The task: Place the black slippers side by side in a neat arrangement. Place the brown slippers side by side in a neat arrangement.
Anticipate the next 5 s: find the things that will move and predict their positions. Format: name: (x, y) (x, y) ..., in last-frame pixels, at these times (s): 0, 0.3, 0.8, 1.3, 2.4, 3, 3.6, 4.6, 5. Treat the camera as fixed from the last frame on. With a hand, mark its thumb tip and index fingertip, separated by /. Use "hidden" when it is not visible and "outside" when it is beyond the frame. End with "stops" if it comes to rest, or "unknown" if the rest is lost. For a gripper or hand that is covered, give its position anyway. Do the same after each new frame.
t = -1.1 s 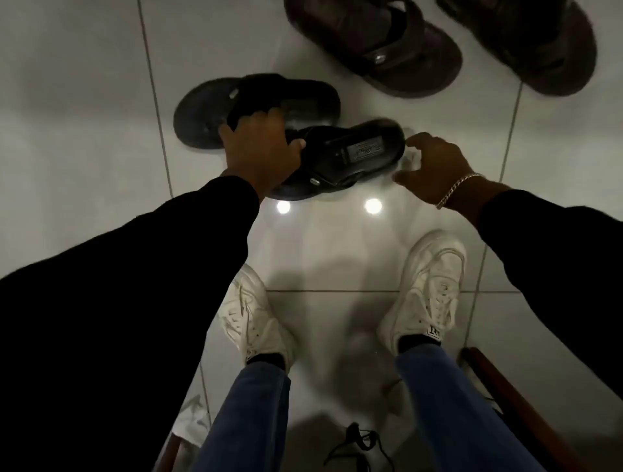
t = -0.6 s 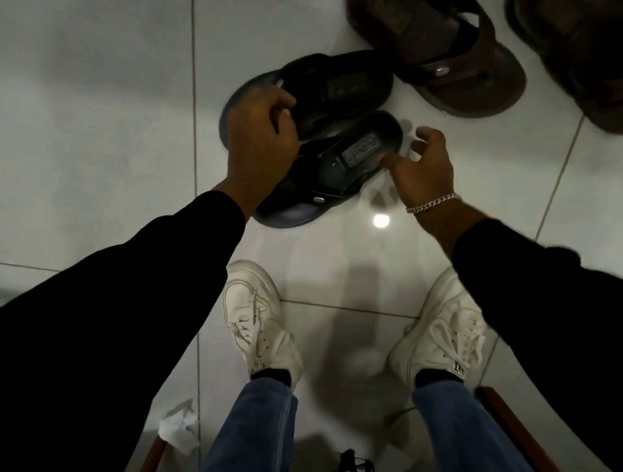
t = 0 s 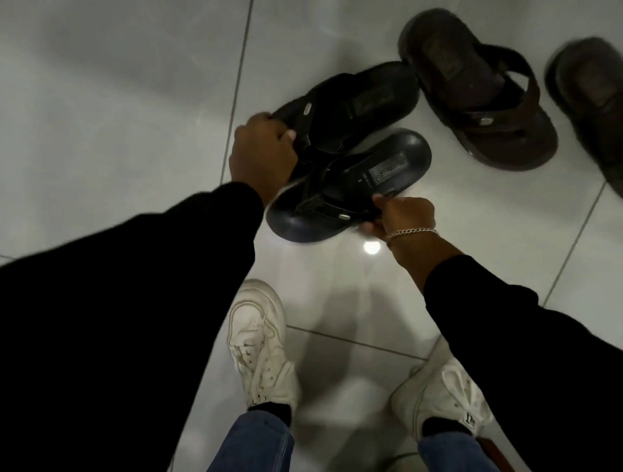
black slipper: (339, 114) (309, 99) (262, 86) (152, 36) (147, 31) stops
black slipper: (349, 186) (355, 151) (317, 121) (214, 61) (217, 66) stops
brown slipper: (477, 91) (477, 91) (477, 91) (477, 91) (477, 91) (483, 97) (517, 107) (564, 132) (552, 124)
brown slipper: (594, 107) (594, 107) (594, 107) (594, 107) (594, 107) (611, 130) (572, 119) outside outside
left hand: (290, 133)/(284, 144) (262, 135)/(252, 126) (217, 134)/(221, 98) (131, 89)/(127, 58) (146, 75)/(144, 67) (486, 97)/(453, 104) (526, 109)/(506, 89) (542, 144)/(551, 95) (525, 135)/(523, 104)
right hand: (373, 194)/(377, 205) (389, 147)/(391, 154) (352, 120)/(346, 133) (239, 76)/(242, 55) (380, 61)/(372, 47) outside (604, 121)/(621, 133) outside outside

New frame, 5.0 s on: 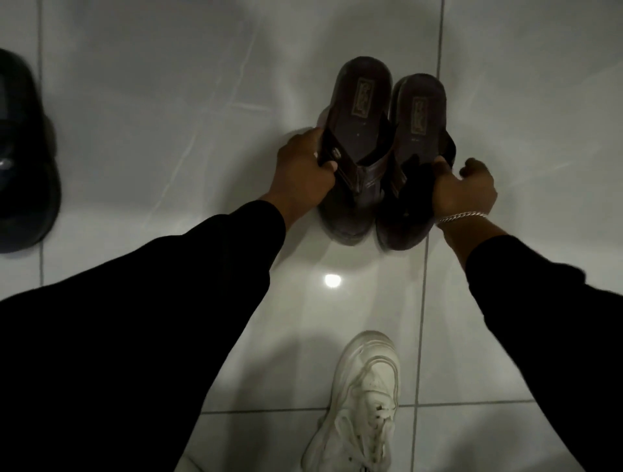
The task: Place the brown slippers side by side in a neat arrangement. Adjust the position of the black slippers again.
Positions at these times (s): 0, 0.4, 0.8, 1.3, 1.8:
black slipper: (19, 156) (19, 156) (19, 156) outside outside
brown slipper: (354, 150) (335, 173) stops
brown slipper: (414, 161) (370, 159) hidden hidden hidden
left hand: (332, 164)/(325, 137) (99, 151)/(99, 121) outside outside outside
right hand: (435, 155)/(456, 162) (195, 160)/(220, 136) (59, 172)/(60, 175) (15, 187)/outside (32, 230)/(25, 213)

